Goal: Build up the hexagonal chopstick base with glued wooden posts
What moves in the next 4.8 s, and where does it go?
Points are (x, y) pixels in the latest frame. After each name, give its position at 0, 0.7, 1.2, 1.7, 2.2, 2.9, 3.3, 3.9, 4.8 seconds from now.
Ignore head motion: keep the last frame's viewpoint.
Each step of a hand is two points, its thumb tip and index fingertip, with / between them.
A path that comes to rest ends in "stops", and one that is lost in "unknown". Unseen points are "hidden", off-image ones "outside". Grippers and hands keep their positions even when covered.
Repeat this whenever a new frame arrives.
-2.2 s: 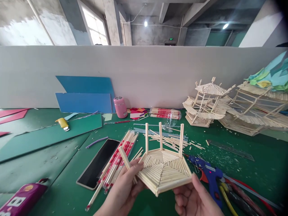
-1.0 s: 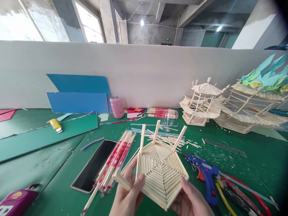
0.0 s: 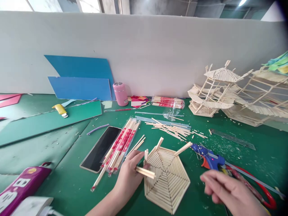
hexagonal chopstick base with posts: (166, 173) (160, 172) (160, 172) (161, 173) (160, 173) (160, 172) (160, 172) (160, 173) (161, 170)
short bundle of wooden chopstick pieces: (145, 172) (144, 170) (147, 173) (148, 175) (147, 175) (144, 172) (144, 173) (144, 173) (158, 130)
left hand: (147, 162)/(149, 159) (143, 158)/(147, 162) (145, 158)/(148, 157) (145, 158)/(147, 158) (145, 158)/(147, 157) (146, 158)/(148, 156) (147, 159)/(148, 156) (147, 160)/(147, 158) (164, 134)/(166, 131)
right hand: (203, 179)/(201, 187) (160, 151)/(155, 145) (156, 150)/(155, 150) (156, 145)/(154, 148) (155, 145)/(155, 149) (155, 146)/(155, 148) (155, 146)/(155, 148) (155, 146)/(154, 148) (156, 145)/(157, 149)

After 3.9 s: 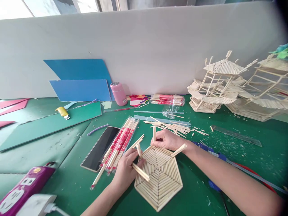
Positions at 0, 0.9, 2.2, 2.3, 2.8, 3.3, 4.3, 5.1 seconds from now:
short bundle of wooden chopstick pieces: (141, 172) (153, 130) (153, 127) (153, 127) (153, 127) stops
blue hot glue gun: (212, 155) (212, 155) (211, 158) (211, 158) (235, 154) (188, 171) (172, 163) (172, 163)
left hand: (144, 159)/(145, 157) (159, 133)/(161, 130) (158, 131)/(156, 135) stops
right hand: (152, 145)/(152, 147) (153, 144)/(154, 148) (207, 168)/(216, 171) (207, 168)/(216, 171) (240, 171)/(229, 166) (189, 193)/(187, 179) (176, 180)/(175, 162) (176, 182)/(176, 166)

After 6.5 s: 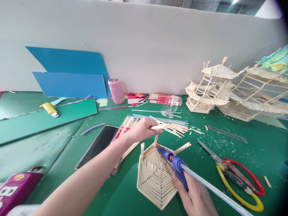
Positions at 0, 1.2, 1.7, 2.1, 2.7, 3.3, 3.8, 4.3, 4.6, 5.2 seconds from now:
blue hot glue gun: (174, 163) (172, 162) (174, 162) (174, 162) (170, 163) (170, 163) (167, 165) (173, 164) stops
right hand: (177, 180)/(178, 162) (175, 178)/(174, 164) (176, 179)/(176, 164) (175, 180)/(176, 164) (173, 177)/(172, 160) (173, 179)/(171, 161) (176, 181)/(170, 163) (176, 181)/(175, 164) (175, 181)/(174, 166) (176, 182)/(175, 167)

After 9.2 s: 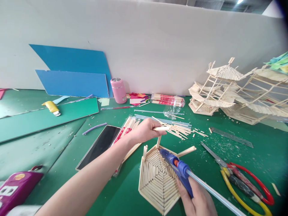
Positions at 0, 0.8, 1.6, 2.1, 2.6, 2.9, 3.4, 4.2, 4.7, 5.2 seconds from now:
blue hot glue gun: (178, 166) (177, 165) (180, 165) (180, 163) (182, 164) (181, 166) (180, 165) (179, 161) (183, 168) (185, 171)
left hand: (166, 133)/(160, 137) (166, 133)/(162, 137) (167, 133)/(162, 137) (167, 133)/(162, 137) (166, 133)/(162, 137) (166, 133)/(160, 137) (167, 133)/(162, 137) (167, 133)/(163, 137) (167, 133)/(162, 137) (168, 139)/(166, 135)
right hand: (180, 185)/(180, 171) (179, 185)/(178, 168) (181, 183)/(181, 169) (180, 181)/(180, 164) (182, 181)/(181, 167) (182, 186)/(182, 171) (180, 185)/(180, 168) (181, 179)/(179, 164) (184, 184)/(183, 171) (185, 190)/(185, 175)

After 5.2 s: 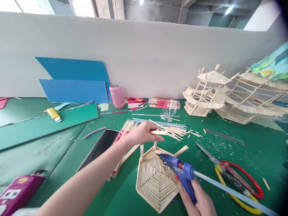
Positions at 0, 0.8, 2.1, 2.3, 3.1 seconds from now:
short bundle of wooden chopstick pieces: (158, 132) (157, 127) (98, 121) (109, 158) outside
blue hot glue gun: (180, 170) (181, 171) (243, 172) (256, 172) (202, 155)
left hand: (163, 139)/(161, 136) (162, 131)/(156, 137) (118, 123)/(123, 121) (125, 167)/(131, 163) (180, 208)/(180, 207)

